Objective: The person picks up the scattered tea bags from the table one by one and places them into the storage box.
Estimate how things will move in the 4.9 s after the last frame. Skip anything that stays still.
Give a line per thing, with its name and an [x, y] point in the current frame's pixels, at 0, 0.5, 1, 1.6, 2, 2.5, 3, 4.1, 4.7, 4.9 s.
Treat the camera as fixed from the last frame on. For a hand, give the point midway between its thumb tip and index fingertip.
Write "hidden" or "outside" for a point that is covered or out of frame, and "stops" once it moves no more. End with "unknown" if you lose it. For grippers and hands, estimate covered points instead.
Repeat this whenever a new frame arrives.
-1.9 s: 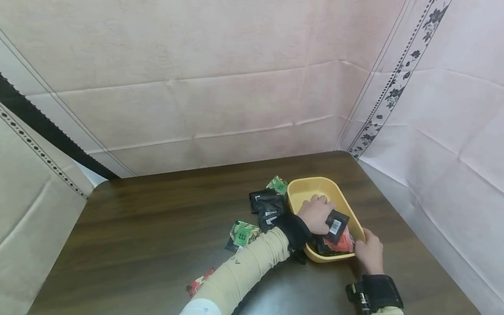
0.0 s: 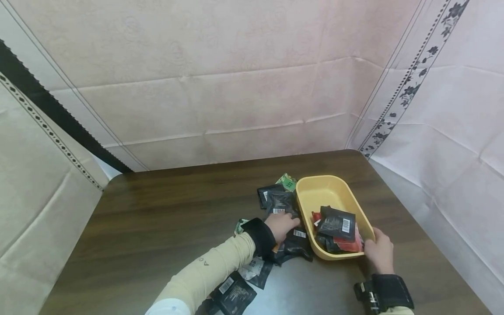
black tea bag: [295, 219] [312, 210] [332, 200] [318, 199] stops
black tea bag: [280, 204] [280, 204] [280, 204] [280, 204] [280, 204] [290, 209] [290, 207] [323, 219] stops
left hand: [290, 230] [296, 212] [335, 210] [321, 204] [287, 201] [289, 209] [286, 212] [340, 204] [308, 201] [295, 212]

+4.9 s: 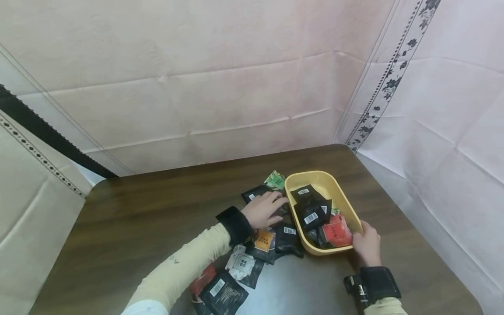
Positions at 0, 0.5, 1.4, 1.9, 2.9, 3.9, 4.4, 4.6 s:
black tea bag: [288, 241] [288, 241] [286, 236] [285, 202] [309, 212] stops
black tea bag: [254, 194] [254, 194] [254, 194] [254, 194] hidden [268, 199] [285, 193] [303, 196]
left hand: [284, 210] [285, 241] [285, 236] [289, 203] [278, 194] [268, 201] [286, 193] [304, 197]

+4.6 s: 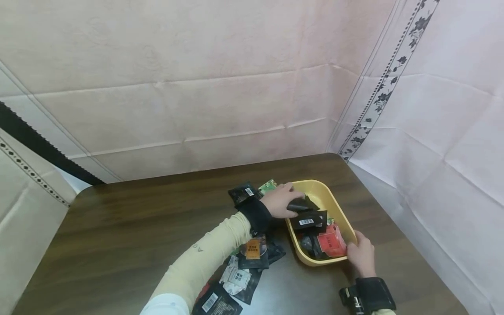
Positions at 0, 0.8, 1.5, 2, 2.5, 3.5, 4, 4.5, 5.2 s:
black tea bag: [243, 193] [243, 193] [250, 199] [251, 203] [261, 194] [306, 203] stops
black tea bag: [270, 221] [270, 221] [270, 221] [270, 221] [270, 221] [270, 221] [270, 221] [277, 223] [269, 209]
left hand: [299, 206] [286, 197] [250, 202] [250, 203] [260, 195] [314, 201] [281, 203] [277, 224] [265, 208]

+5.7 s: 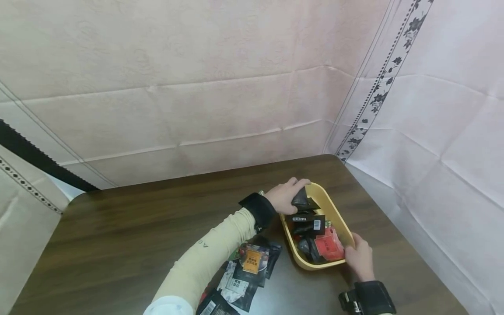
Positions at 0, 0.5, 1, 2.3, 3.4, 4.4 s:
green tea bag: hidden hidden [267, 207] [269, 196] [299, 198] [299, 198]
left hand: [301, 196] [295, 187] [271, 195] [267, 196] unknown

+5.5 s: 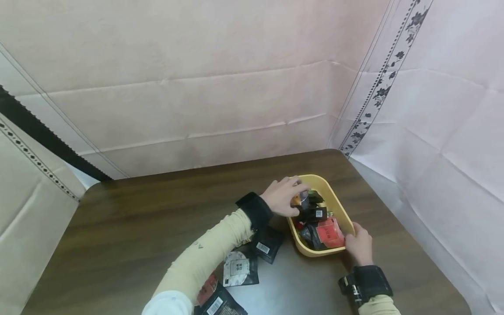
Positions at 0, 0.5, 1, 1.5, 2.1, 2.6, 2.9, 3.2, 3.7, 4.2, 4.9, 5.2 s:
green tea bag: [238, 236] [238, 236] [238, 236] [238, 235] [234, 228] [283, 199] [308, 193] [300, 187] stops
black tea bag: [267, 244] [267, 244] [267, 244] [267, 244] [267, 244] [267, 244] [267, 244] [267, 244] [267, 244] [270, 246] [273, 250] [269, 231]

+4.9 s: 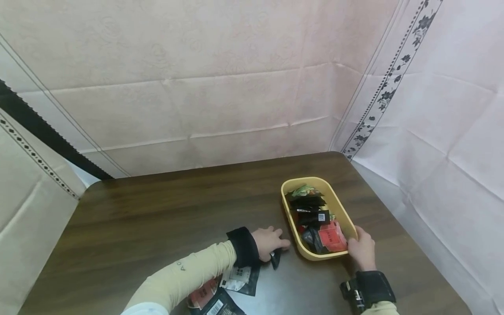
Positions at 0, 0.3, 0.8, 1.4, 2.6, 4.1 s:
black tea bag: [276, 255] [272, 236] [306, 194] [310, 195] [309, 196] hidden
white and black tea bag: [240, 278] [240, 278] [240, 278] [240, 278] [246, 276] [318, 207]
left hand: [275, 253] [273, 236] [310, 195] [311, 196] [251, 283] [333, 207]

